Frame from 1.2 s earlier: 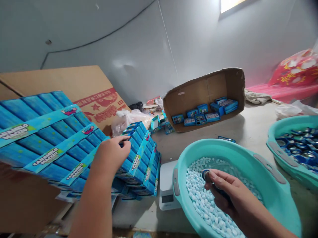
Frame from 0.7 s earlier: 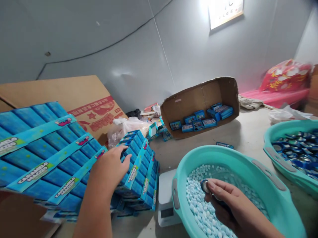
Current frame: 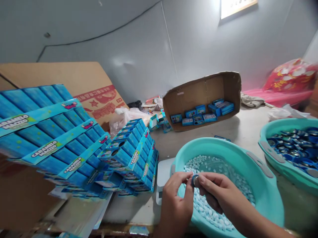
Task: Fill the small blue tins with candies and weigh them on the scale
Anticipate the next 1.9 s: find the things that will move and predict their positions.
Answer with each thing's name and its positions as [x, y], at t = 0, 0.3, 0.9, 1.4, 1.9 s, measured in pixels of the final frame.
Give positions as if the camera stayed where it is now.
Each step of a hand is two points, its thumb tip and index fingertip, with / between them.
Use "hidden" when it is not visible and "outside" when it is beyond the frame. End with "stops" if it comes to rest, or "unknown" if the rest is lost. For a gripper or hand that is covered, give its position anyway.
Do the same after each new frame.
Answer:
handful of blue tin lids: [213, 181] [212, 180] [216, 176] [216, 193] [215, 196]
left hand: [189, 179]/[195, 177] [191, 184]/[193, 181] [129, 144]/[124, 143] [129, 150]/[126, 147] [212, 196]/[212, 190]
right hand: [196, 173]/[200, 191] [196, 172]/[193, 173] [201, 169]/[196, 170] [200, 169]/[195, 177] [202, 168]/[201, 185]

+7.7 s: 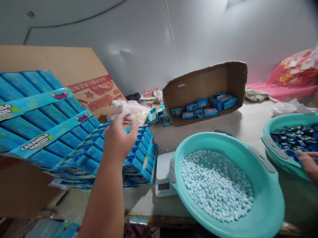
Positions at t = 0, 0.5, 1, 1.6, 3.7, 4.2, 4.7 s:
empty blue display tray: [154, 117] [152, 111] [150, 106] [122, 147] hidden [131, 145] [131, 145]
teal basin of pale candies: [225, 182] [225, 182] [225, 182] [225, 182] [225, 182] [214, 176] [216, 201]

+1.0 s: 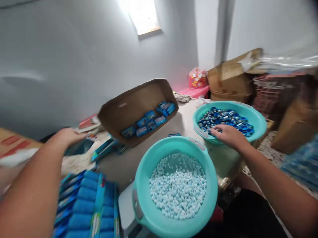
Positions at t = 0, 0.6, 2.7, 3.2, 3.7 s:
empty blue display tray: [79, 145] outside hidden [48, 227] [48, 227]
teal basin of pale candies: [176, 185] [176, 185] [176, 185] [176, 181] [182, 205]
left hand: [95, 119]/[88, 123] outside unknown
right hand: [212, 129]/[212, 133] [210, 137]/[209, 136] [202, 156]/[199, 154] [190, 149]/[188, 138] [209, 157]/[209, 139]

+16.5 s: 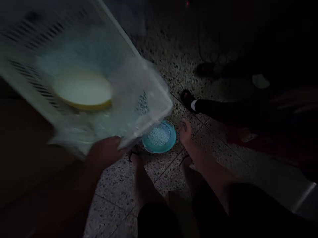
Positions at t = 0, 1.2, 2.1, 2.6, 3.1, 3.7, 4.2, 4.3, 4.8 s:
white plastic basket of candies: [84, 76] [53, 63] hidden hidden [22, 44] stops
yellow bowl with white inside: [83, 91] [66, 80] hidden hidden [75, 109] [82, 66] [84, 50] [99, 71] [93, 62]
clear plastic liner bag: [119, 106] [116, 104] hidden hidden hidden outside outside stops
left hand: [124, 147]/[120, 145] [43, 103]/[18, 97] unknown

